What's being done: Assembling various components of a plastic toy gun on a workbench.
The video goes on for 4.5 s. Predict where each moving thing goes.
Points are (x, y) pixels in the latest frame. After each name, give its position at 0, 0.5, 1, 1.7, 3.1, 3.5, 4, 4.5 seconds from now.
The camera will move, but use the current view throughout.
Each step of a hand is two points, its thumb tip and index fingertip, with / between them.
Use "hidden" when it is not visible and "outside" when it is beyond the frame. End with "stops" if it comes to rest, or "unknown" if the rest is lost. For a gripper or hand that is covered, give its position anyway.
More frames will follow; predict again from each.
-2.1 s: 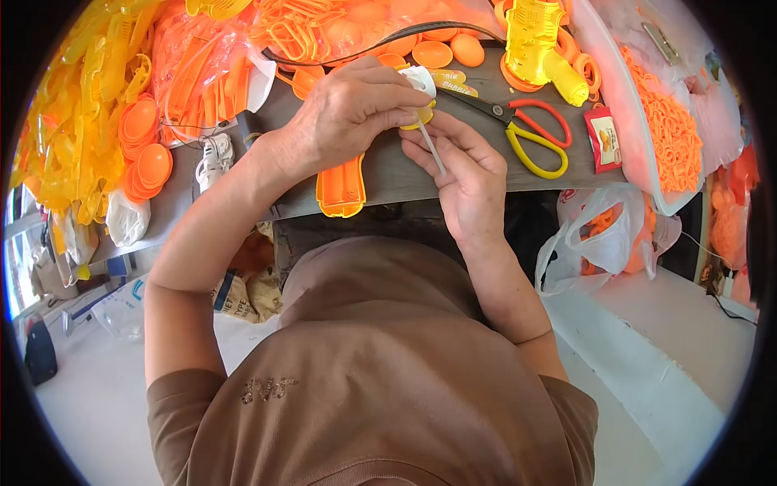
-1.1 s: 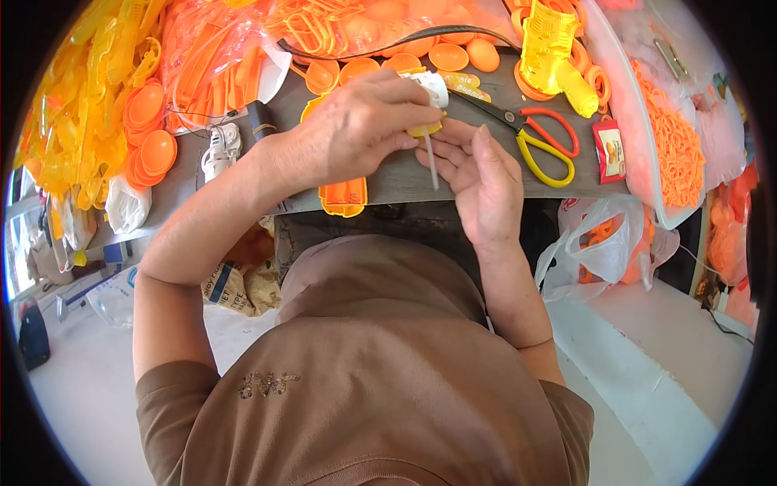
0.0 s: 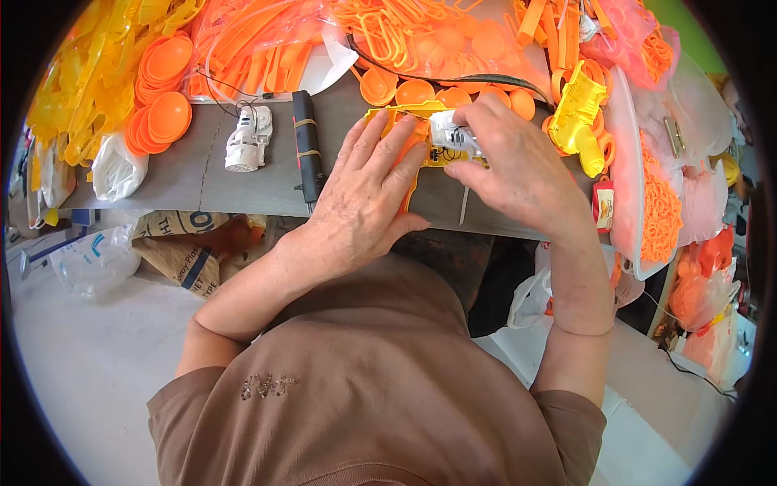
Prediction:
white motor mechanism with clear tube: (459, 131) (457, 129) (456, 129) (458, 128) (455, 126) (461, 131) (475, 123) (475, 123)
left hand: (413, 220)/(422, 146) (414, 220)/(422, 148) (415, 221)/(430, 148) (416, 207)/(450, 152) (413, 209)/(440, 142) (411, 207)/(432, 128) (415, 214)/(427, 129) (377, 212)/(409, 127)
right hand: (461, 156)/(467, 126) (468, 147)/(466, 124) (469, 150)/(470, 117) (467, 129)/(476, 118) (467, 146)/(466, 135) (481, 143)/(476, 124) (467, 182)/(476, 141) (585, 208)/(596, 194)

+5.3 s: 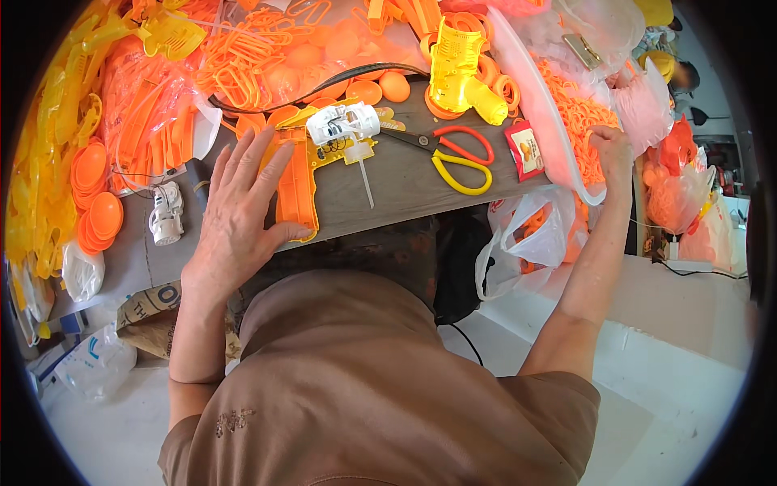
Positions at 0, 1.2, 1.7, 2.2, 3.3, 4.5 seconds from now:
black battery pack with rubber bands: (199, 180) (199, 180) (199, 180) (199, 180) (212, 199) (243, 85)
left hand: (296, 224)/(286, 144) (290, 210)/(297, 152) (297, 200)/(314, 161) (294, 196)/(319, 157) (223, 211)/(190, 169) (269, 98)/(261, 81)
right hand: (590, 137)/(591, 132) (345, 188)/(337, 177) (342, 185)/(344, 176) (345, 185)/(346, 175) (323, 241)/(319, 205) (316, 249)/(312, 203)

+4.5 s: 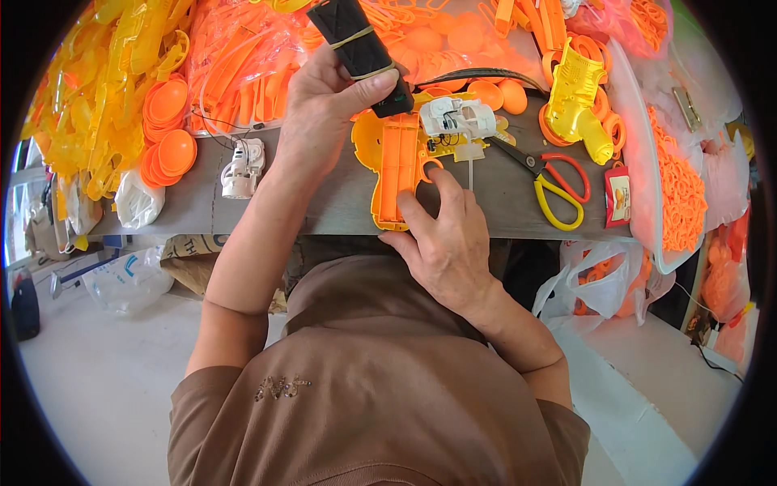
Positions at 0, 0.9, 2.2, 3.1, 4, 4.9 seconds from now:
black battery pack with rubber bands: (361, 52) (358, 69) (302, 178) (318, 171) stops
yellow gun shell half with wired switch: (285, 4) (285, 4) (285, 4) (285, 4) outside outside
left hand: (388, 74)/(380, 54) (386, 106)/(371, 70) (318, 205)/(305, 155) (238, 149)/(216, 117) (361, 222)/(348, 159) (152, 42)/(130, 29)
right hand: (396, 239)/(406, 193) (396, 244)/(408, 198) (420, 236)/(439, 198) (555, 183)/(557, 172) (287, 14)/outside (287, 39)/(287, 1)

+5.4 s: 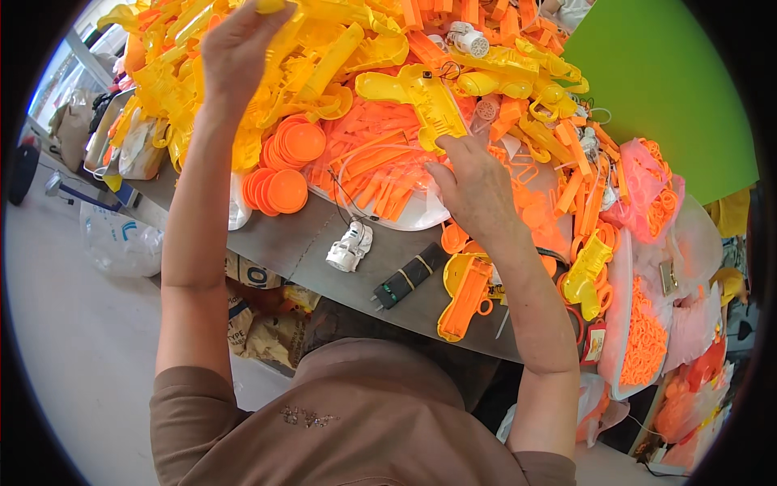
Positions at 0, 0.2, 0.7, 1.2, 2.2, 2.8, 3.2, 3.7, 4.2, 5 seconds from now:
yellow vented gun shell cover with open handle: (285, 24) (309, 64) (443, 306) (480, 311) (492, 275) (476, 247) (479, 272) stops
left hand: (268, 21)/(275, 9) (226, 19)/(261, 3) (357, 283)/(367, 233) (460, 335)/(483, 280) (475, 297)/(488, 247) (473, 274)/(472, 221) (468, 288)/(473, 247) (476, 289)/(476, 246) stops
right hand: (431, 169)/(443, 144) (431, 180)/(445, 150) (489, 355)/(474, 300) (540, 319)/(530, 291) (523, 306)/(528, 287) (544, 286)/(548, 278) (510, 266)/(517, 260) (508, 270)/(511, 264) (511, 281)/(513, 274) (515, 272)/(511, 263)

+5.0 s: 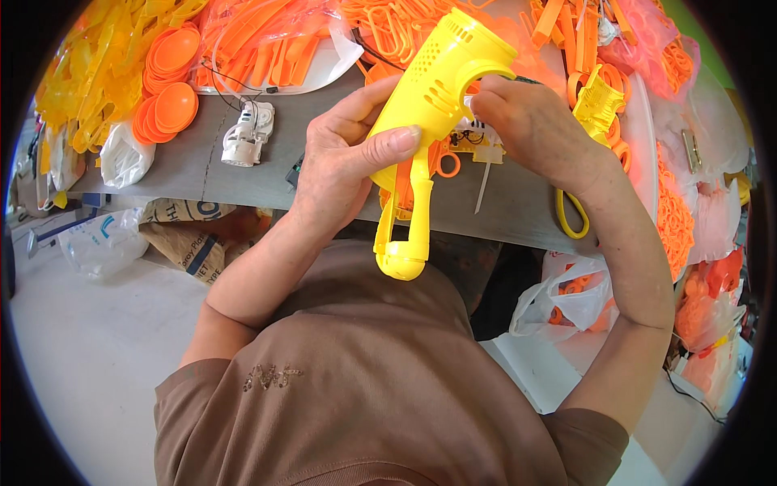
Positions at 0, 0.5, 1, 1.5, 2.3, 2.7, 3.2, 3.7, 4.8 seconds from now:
yellow gun shell half with orange battery compartment: (409, 176) (409, 176) (409, 176) (414, 169) (407, 209) (441, 168) (416, 196) (382, 230) (387, 227)
white motor mechanism with clear tube: (476, 117) hidden hidden hidden hidden (530, 207) (469, 233) (428, 274) (443, 266)
orange ring trigger: (447, 164) (447, 164) (447, 164) (448, 165) (440, 205) (445, 252) hidden hidden hidden
yellow vented gun shell cover with open handle: (425, 109) (451, 114) (458, 124) (456, 124) (443, 159) (447, 210) (409, 247) (374, 279) (384, 270)
left hand: (411, 133)/(412, 81) (442, 152)/(427, 70) (443, 153)/(452, 87) (442, 152)/(450, 87) (429, 199)/(443, 117) (410, 251)/(430, 164) (400, 278)/(413, 187) (379, 287)/(385, 203) (383, 271)/(388, 201)
right hand: (490, 118)/(481, 106) (541, 134)/(536, 117) (533, 210)/(536, 195) (510, 204)/(515, 186) (484, 185)/(500, 146) (485, 248)/(540, 177) (446, 287)/(527, 193) (420, 312)/(472, 197) (401, 322)/(455, 201)

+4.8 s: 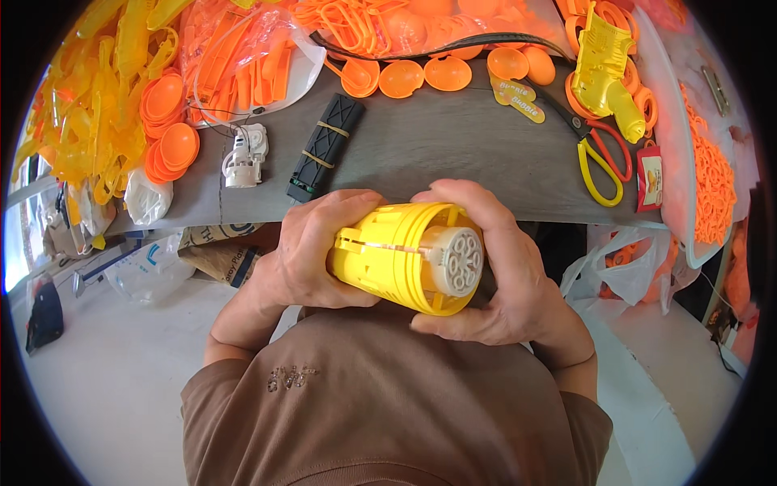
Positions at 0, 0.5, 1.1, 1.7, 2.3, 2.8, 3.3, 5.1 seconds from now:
yellow gun shell half with orange battery compartment: (391, 225) (415, 199) (428, 189) (421, 180) (444, 181) (455, 158) (452, 154) (331, 166)
white motor mechanism with clear tube: (449, 260) (512, 242) hidden hidden (543, 232) (548, 149) (540, 146) hidden
yellow vented gun shell cover with open handle: (382, 272) (409, 246) (415, 243) (398, 238) (444, 236) (462, 198) (457, 194) (325, 202)
left hand: (393, 270)/(376, 201) (401, 272)/(368, 183) (381, 247)/(345, 187) (251, 200)/(348, 141) (419, 275)/(483, 141) (446, 213)/(470, 89) (440, 208)/(457, 87) (393, 247)/(369, 129)
right hand: (409, 323)/(438, 191) (429, 296)/(480, 171) (423, 296)/(515, 171) (407, 299)/(510, 165) (444, 298)/(512, 140) (504, 211)/(553, 196) (511, 195)/(546, 205) (300, 251)/(324, 85)

